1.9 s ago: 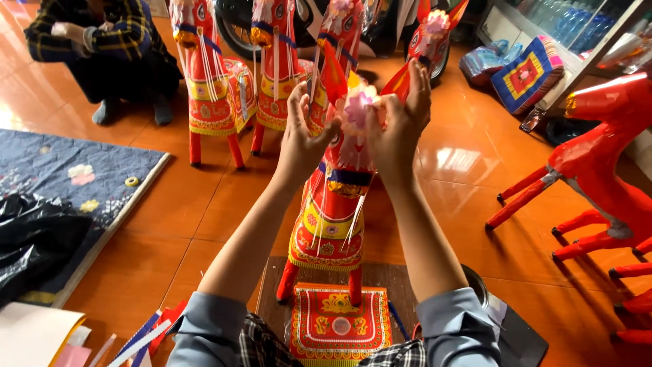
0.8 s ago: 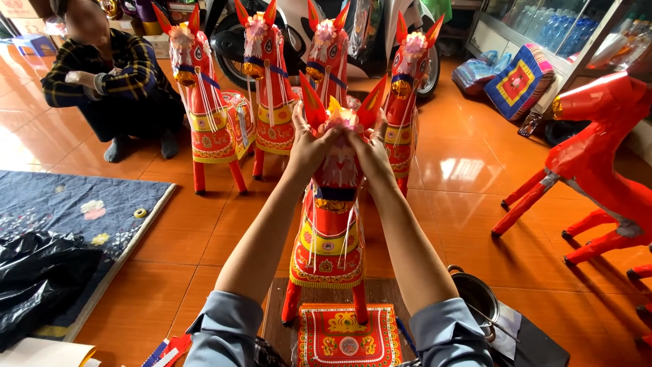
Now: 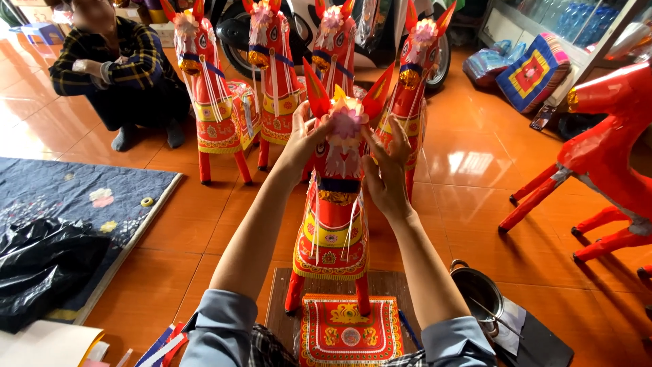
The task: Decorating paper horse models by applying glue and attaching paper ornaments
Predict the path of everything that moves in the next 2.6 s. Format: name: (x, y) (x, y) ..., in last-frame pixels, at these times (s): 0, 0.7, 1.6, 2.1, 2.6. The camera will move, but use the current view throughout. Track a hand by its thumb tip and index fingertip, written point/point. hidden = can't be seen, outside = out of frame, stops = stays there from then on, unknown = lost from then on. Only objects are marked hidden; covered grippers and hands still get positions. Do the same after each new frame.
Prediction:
decorated red paper horse: (334, 209) (334, 209) (334, 209) (337, 227) (361, 213)
left hand: (328, 115)/(303, 104) (307, 150)/(315, 126) (281, 207)/(294, 192) (293, 301)/(287, 281) (312, 278)/(305, 268)
right hand: (367, 153)/(365, 129) (377, 178)/(375, 151) (387, 215)/(380, 201) (355, 295)/(363, 275) (369, 280)/(371, 274)

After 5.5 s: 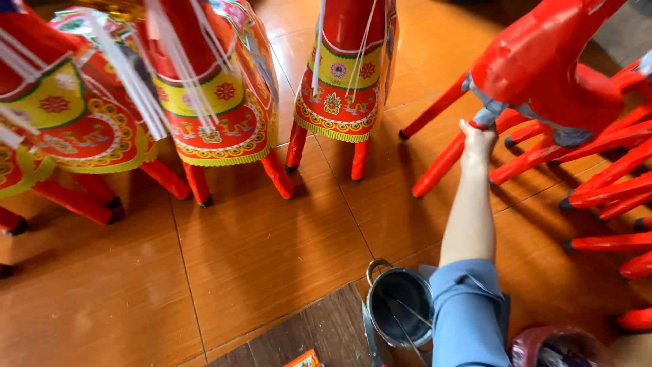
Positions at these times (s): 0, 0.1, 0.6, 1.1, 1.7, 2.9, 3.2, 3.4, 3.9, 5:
plain red paper horse: (540, 66) (556, 60) outside hidden hidden outside outside outside outside outside
glue brush: (407, 338) (407, 338) (407, 338) (407, 338) (407, 338) (407, 338) (407, 338) (407, 338) (430, 336) outside
left hand: (321, 366)/(310, 355) (321, 366)/(309, 355) (287, 356)/(290, 336) (422, 335)/(459, 299) outside outside outside outside outside outside
right hand: (461, 119)/(477, 112) (476, 127)/(492, 120) outside outside outside outside outside outside outside/(428, 365) outside

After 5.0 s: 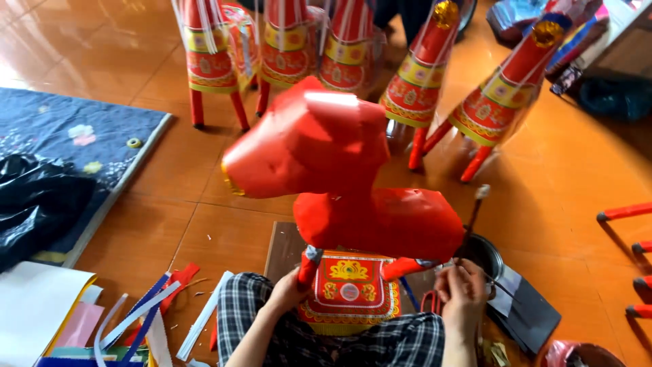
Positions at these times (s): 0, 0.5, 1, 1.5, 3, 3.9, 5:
plain red paper horse: (351, 204) (350, 205) (340, 204) (333, 200) (332, 200) stops
glue brush: (473, 222) (334, 226) (363, 228) (415, 247) (423, 251) (425, 250) (427, 256)
right hand: (453, 268)/(453, 262) (367, 255)/(363, 243) (366, 250)/(365, 240) (381, 272)/(377, 266) (379, 276)/(375, 270) stops

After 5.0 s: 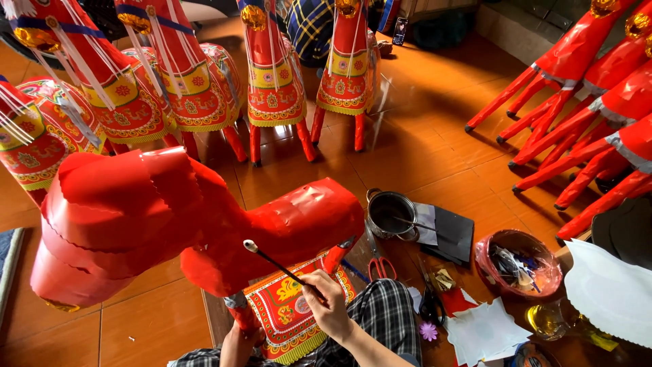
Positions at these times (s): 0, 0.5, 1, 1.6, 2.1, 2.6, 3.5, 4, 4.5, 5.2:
glue brush: (279, 267) (280, 266) (280, 267) (281, 265) (286, 263) (287, 265) (286, 266) (291, 289) (276, 304) (363, 242)
right hand: (303, 287)/(297, 283) (304, 288)/(298, 284) (304, 287)/(299, 284) (306, 287)/(300, 284) (309, 285)/(302, 283) (309, 286)/(304, 282) (309, 287)/(303, 284) (311, 312)/(305, 309) (296, 322)/(297, 319) (359, 272)/(359, 269)

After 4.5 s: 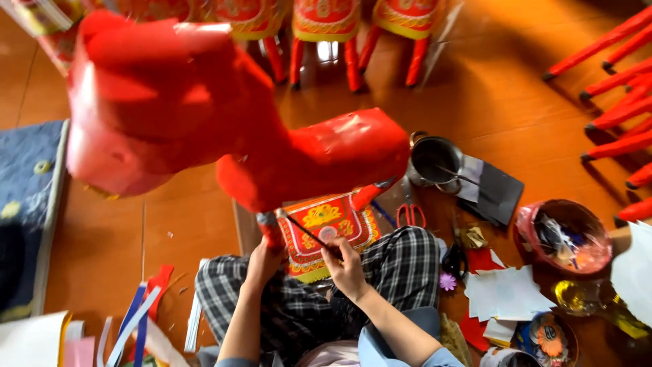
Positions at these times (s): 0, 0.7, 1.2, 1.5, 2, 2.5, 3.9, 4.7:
glue brush: (305, 230) (402, 186) (381, 195) (355, 206) (344, 212) (341, 212) stops
right hand: (323, 250)/(324, 247) (392, 215)/(392, 212) (372, 222)/(374, 222) (355, 228)/(356, 227) (347, 230)/(348, 230) stops

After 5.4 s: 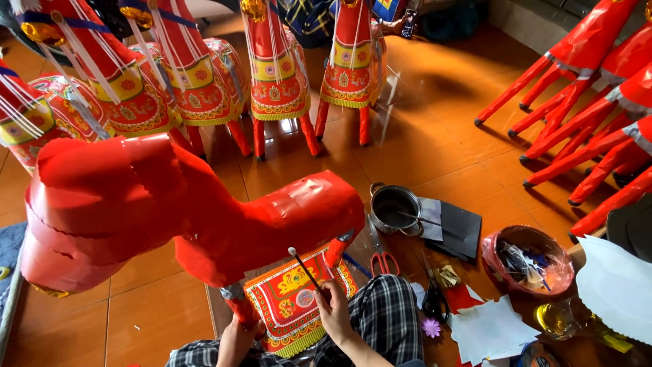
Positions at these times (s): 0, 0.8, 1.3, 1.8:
plain red paper horse: (236, 222) (240, 227) (251, 224) (237, 228)
glue brush: (307, 271) (301, 277) (253, 290) (360, 242)
right hand: (315, 291)/(317, 292) (309, 296)/(312, 299) (270, 303)/(269, 304) (359, 275)/(354, 271)

